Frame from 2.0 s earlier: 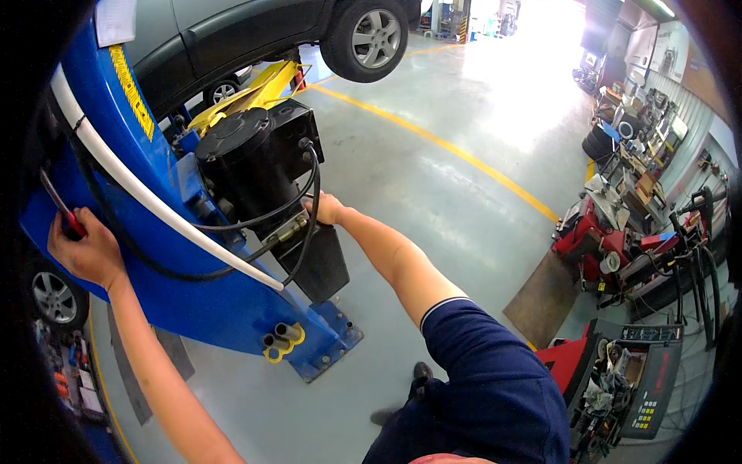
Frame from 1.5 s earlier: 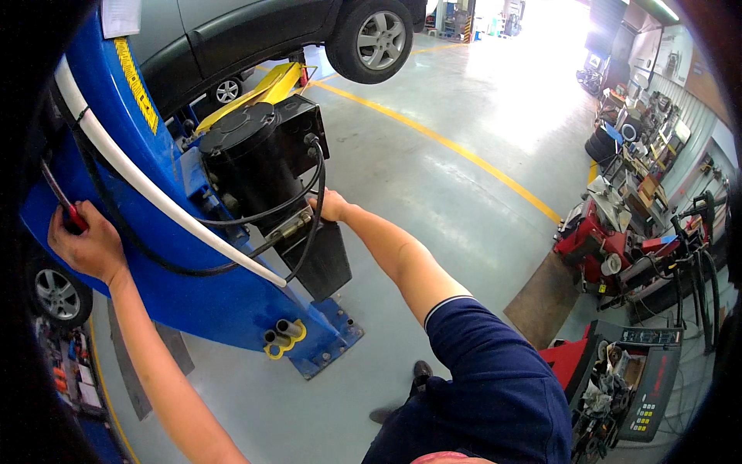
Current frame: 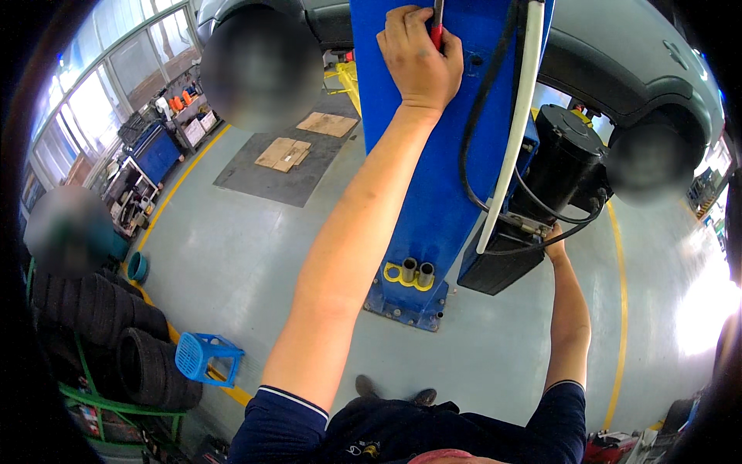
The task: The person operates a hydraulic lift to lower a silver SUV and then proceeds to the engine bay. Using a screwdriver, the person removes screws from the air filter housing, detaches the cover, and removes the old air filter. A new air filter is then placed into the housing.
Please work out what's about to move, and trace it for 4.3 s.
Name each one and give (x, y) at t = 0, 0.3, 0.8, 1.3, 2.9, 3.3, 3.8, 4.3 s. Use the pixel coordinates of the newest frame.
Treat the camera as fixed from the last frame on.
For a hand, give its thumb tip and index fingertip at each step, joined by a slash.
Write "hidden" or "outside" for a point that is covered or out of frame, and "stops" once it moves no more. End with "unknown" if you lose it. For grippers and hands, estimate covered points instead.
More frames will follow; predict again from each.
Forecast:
red-handled lift lock release lever: (438, 23) (438, 22) (420, 8) (409, 9) (403, 6) (406, 8) (430, 25) (443, 29)
metal lift lowering lever: (553, 229) (555, 229) (553, 226) (545, 218) (540, 214) (546, 217) (550, 226) (558, 224)
left hand: (447, 32)/(432, 14) (448, 30)/(430, 12) (436, 22)/(414, 7) (428, 20)/(400, 3) (422, 18)/(395, 1) (424, 20)/(397, 2) (446, 19)/(433, 3) (452, 21)/(441, 3)

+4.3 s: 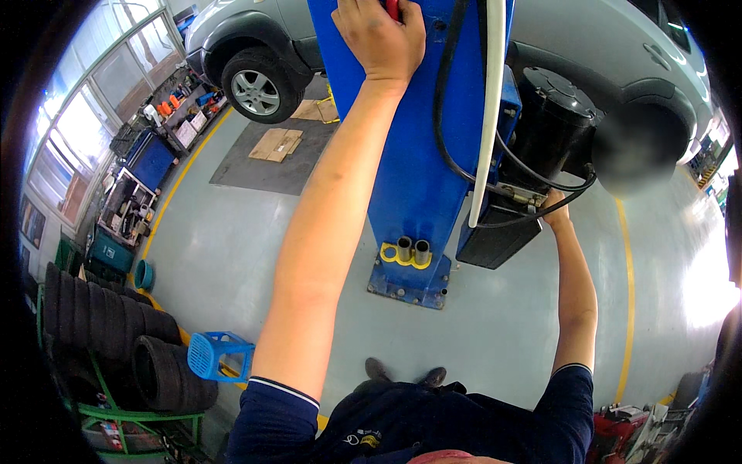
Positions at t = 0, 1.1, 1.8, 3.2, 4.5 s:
red-handled lift lock release lever: (393, 7) outside outside outside outside
metal lift lowering lever: (553, 195) (555, 195) (539, 188) (538, 187) (558, 199)
left hand: outside outside outside (361, 1)/outside outside
right hand: (544, 198)/(545, 184) (545, 198)/(545, 191) (532, 193)/(534, 196) (532, 190)/(531, 195) (550, 207)/(552, 196)

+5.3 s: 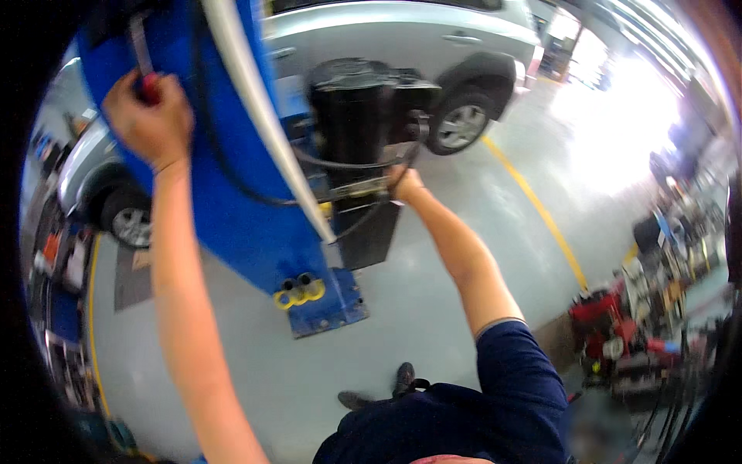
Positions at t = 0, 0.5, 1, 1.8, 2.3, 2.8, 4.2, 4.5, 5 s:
red-handled lift lock release lever: (147, 72) (129, 79) (127, 76) (122, 76) (117, 79) (129, 80) (127, 64) (127, 71) (128, 87)
metal lift lowering lever: (395, 172) (387, 177) (392, 178) (393, 178) (388, 178) (397, 179) (391, 177) (387, 183) (373, 192)
left hand: (149, 80)/(125, 78) (151, 75)/(127, 74) (148, 74)/(120, 76) (145, 73)/(115, 74) (140, 76)/(112, 77) (139, 77)/(114, 77) (148, 69)/(121, 74) (142, 67)/(126, 57) (131, 71)/(112, 63)
right hand: (368, 186)/(371, 186) (370, 183)/(373, 185) (371, 188)/(371, 187) (370, 188)/(368, 186) (369, 188)/(369, 187) (370, 188)/(370, 187) (376, 185)/(376, 185) (387, 185)/(389, 178) (386, 184)/(384, 180)

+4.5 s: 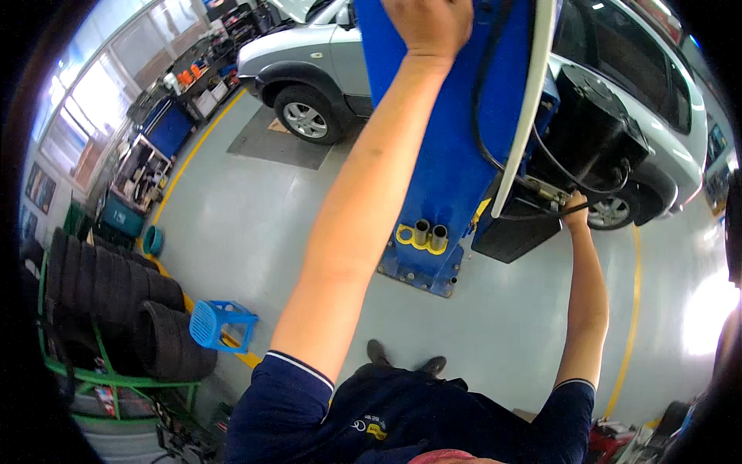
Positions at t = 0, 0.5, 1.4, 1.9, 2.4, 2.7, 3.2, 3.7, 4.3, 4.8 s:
metal lift lowering lever: (575, 197) (559, 196) (586, 196) (606, 206) (629, 226) (635, 229) (640, 251) stops
right hand: (560, 200)/(564, 195) (560, 199)/(560, 194) (531, 186)/(531, 186) (533, 180)/(534, 187) (532, 173)/(541, 181) (531, 175)/(543, 183) (483, 337)/(487, 337) (428, 455)/(423, 457) (533, 406)/(527, 406) (469, 431)/(464, 432)

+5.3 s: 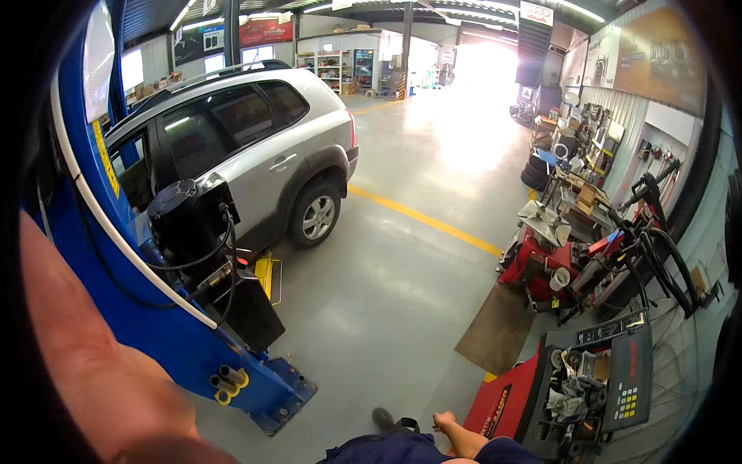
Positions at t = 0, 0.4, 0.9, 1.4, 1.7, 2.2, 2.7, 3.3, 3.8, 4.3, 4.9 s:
left hand: (158, 232)/(108, 137) (365, 377)/(346, 342) (361, 378)/(347, 346) (314, 363)/(345, 351) (315, 367)/(346, 357) (300, 367)/(347, 357) (335, 378)/(363, 382) (251, 435)/(265, 421) (177, 460)/(173, 447) (124, 458)/(126, 446) unknown
right hand: (434, 416)/(435, 420) (386, 368)/(374, 373) (358, 347)/(324, 350) (315, 395)/(309, 360) (317, 396)/(312, 367) (372, 351)/(348, 348) (359, 364)/(329, 380) (257, 381)/(253, 410) (174, 446)/outside (134, 444)/(132, 446) unknown

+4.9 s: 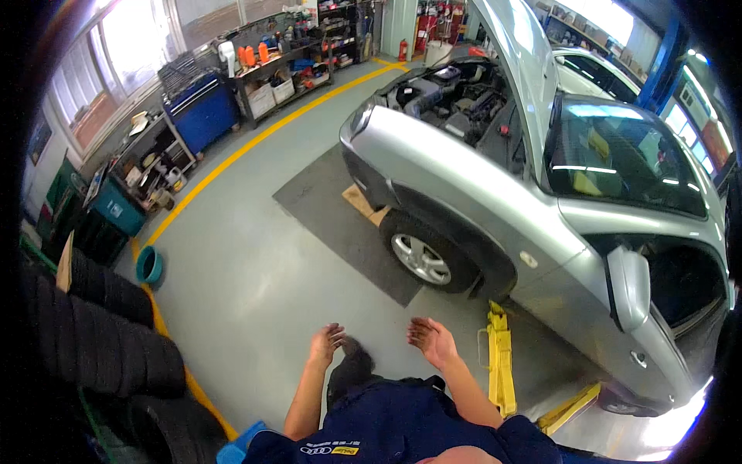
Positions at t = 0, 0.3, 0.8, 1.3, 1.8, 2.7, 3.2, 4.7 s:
left hand: (327, 327)/(337, 326) (337, 227)/(347, 232) (286, 134)/(303, 138) (312, 77)/(321, 81) (336, 91)/(336, 97) (378, 78)/(380, 81) (379, 24)/(380, 23) (276, 91)/(278, 93)
right hand: (428, 319)/(409, 321) (394, 236)/(380, 235) (296, 134)/(292, 139) (337, 92)/(329, 93) (346, 86)/(342, 87) (377, 82)/(376, 84) (377, 59)/(377, 62) (288, 49)/(288, 50)

